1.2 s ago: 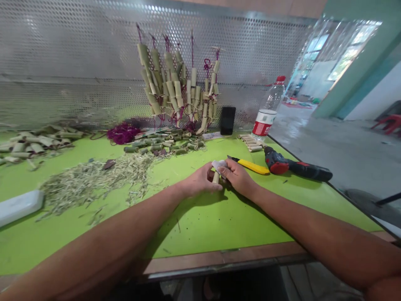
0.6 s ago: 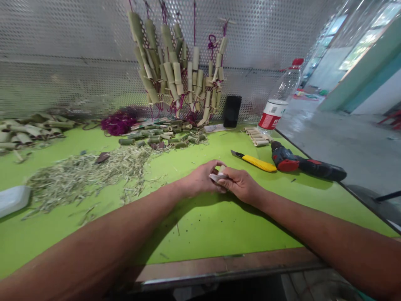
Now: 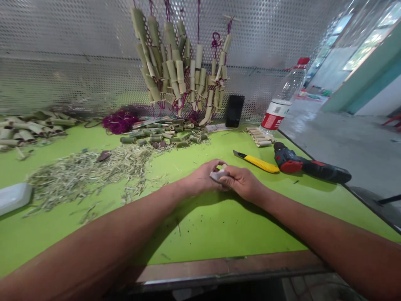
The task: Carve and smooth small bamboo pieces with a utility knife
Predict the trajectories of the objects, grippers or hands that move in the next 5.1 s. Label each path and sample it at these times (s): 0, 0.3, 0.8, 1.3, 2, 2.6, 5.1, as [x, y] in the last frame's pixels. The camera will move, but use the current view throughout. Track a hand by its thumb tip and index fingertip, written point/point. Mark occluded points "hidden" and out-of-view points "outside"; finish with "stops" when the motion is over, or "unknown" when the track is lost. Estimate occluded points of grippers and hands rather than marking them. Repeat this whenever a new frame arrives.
short pale bamboo tube: [222, 170] [222, 177] [221, 178] [222, 178] [223, 178] [222, 178] hidden
folded whitish sandpaper: [218, 175] [222, 164] [222, 167] [223, 164] [222, 167] [223, 166] [219, 173]

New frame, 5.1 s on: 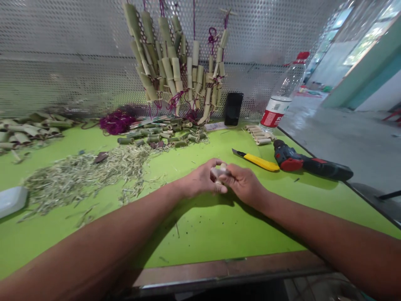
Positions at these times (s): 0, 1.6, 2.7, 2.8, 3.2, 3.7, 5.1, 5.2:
short pale bamboo tube: hidden [218, 177] [222, 174] [224, 172] [221, 178] [222, 179] [221, 169] [221, 169]
folded whitish sandpaper: [218, 172] [222, 165] [229, 160] [224, 172] [225, 168] [220, 173] [235, 157] [235, 157]
right hand: [221, 174]/[229, 181] [222, 173]/[229, 179] [228, 167]/[233, 175] [224, 175]/[229, 181] [223, 173]/[229, 180] [223, 175]/[232, 184] [234, 161]/[237, 169] [233, 162]/[237, 170]

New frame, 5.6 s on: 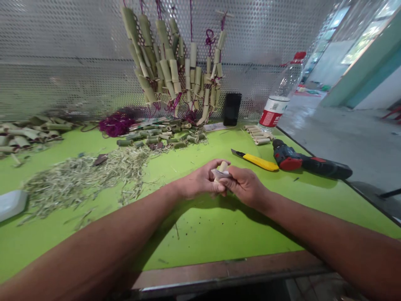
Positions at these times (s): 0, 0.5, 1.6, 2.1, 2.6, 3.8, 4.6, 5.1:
folded whitish sandpaper: [221, 175] [242, 149] [235, 156] [228, 156] [224, 161] [227, 159] [223, 163] [224, 161]
left hand: [226, 187]/[230, 167] [225, 187]/[231, 160] [218, 164]/[229, 164] [224, 171]/[227, 176] [224, 172]/[226, 178] [228, 184]/[234, 170] [230, 188]/[229, 174] [232, 190]/[229, 175]
right hand: [220, 177]/[228, 181] [239, 150]/[245, 159] [234, 160]/[235, 164] [227, 159]/[237, 165] [223, 167]/[233, 173] [228, 163]/[236, 169] [223, 168]/[234, 175] [224, 168]/[233, 175]

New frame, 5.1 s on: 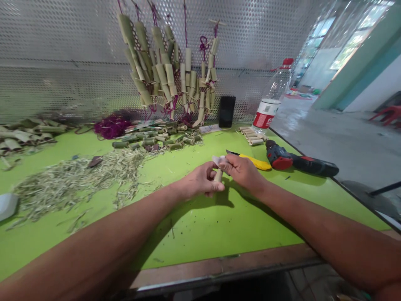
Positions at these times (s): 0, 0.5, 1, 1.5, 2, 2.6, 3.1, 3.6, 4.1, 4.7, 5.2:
short pale bamboo tube: [218, 176] [217, 170] [218, 169] [217, 175] [218, 168] [217, 171] [218, 169] [221, 175] [220, 167] [220, 166] [222, 173]
folded whitish sandpaper: [219, 161] [220, 157] [215, 172] [222, 159] [215, 172] [220, 157] [232, 153] [224, 158] [217, 169] [217, 169] [234, 149]
left hand: [226, 189]/[224, 175] [224, 184]/[223, 169] [224, 187]/[224, 169] [226, 187]/[227, 165] [225, 187]/[226, 168] [225, 182]/[226, 171] [224, 185]/[228, 163] [229, 189]/[232, 168] [225, 183]/[229, 174] [224, 180]/[226, 175] [223, 182]/[230, 168]
right hand: [219, 168]/[228, 175] [218, 166]/[230, 172] [216, 174]/[226, 178] [223, 165]/[232, 171] [217, 174]/[229, 178] [219, 167]/[230, 173] [232, 156]/[238, 164] [222, 163]/[231, 169] [219, 170]/[230, 175] [218, 170]/[229, 173] [232, 152]/[239, 160]

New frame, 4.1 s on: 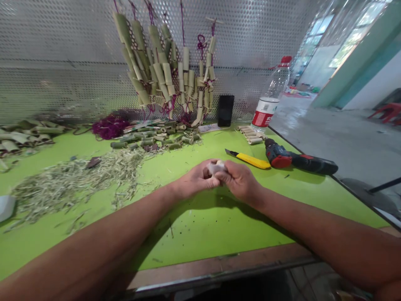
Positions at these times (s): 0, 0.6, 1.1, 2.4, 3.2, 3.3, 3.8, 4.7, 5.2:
short pale bamboo tube: [219, 166] [218, 165] [220, 172] [216, 169] [214, 165] [215, 166] [217, 148] [241, 121] hidden
folded whitish sandpaper: [216, 168] [215, 168] [232, 148] [222, 154] [241, 142] [243, 142] [216, 164] [214, 168] [213, 169]
left hand: [223, 182]/[227, 173] [222, 179]/[224, 174] [221, 181]/[229, 167] [218, 178]/[223, 168] [216, 175]/[223, 155] [216, 172]/[222, 153] [222, 152]/[220, 147] [244, 127]/[243, 126] [169, 124]/[169, 121]
right hand: [217, 169]/[228, 174] [216, 169]/[227, 172] [230, 150]/[237, 159] [221, 163]/[229, 170] [240, 143]/[239, 152] [243, 140]/[240, 148] [211, 165]/[215, 168] unknown

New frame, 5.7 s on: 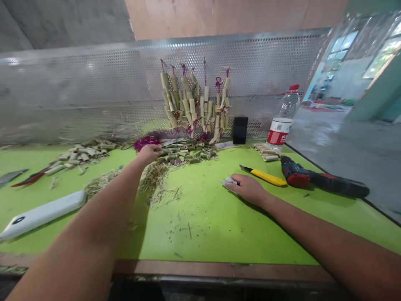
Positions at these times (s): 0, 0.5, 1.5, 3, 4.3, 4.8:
folded whitish sandpaper: [228, 182] [228, 182] hidden [260, 165] [252, 161] [239, 158]
yellow utility knife: [265, 176] [265, 176] [265, 176] [240, 181] [259, 169] [247, 176]
short green bamboo tube: hidden hidden [209, 169] [215, 183] [212, 182] [215, 183]
left hand: [163, 153]/[162, 152] [172, 161]/[176, 156] [208, 169]/[212, 161] [219, 192]/[220, 187] [216, 188]/[217, 180] [218, 192]/[220, 178]
right hand: [226, 183]/[234, 188] [226, 183]/[234, 188] [258, 160]/[256, 157] [236, 181]/[231, 178] [253, 171]/[258, 170] [239, 176]/[242, 173]

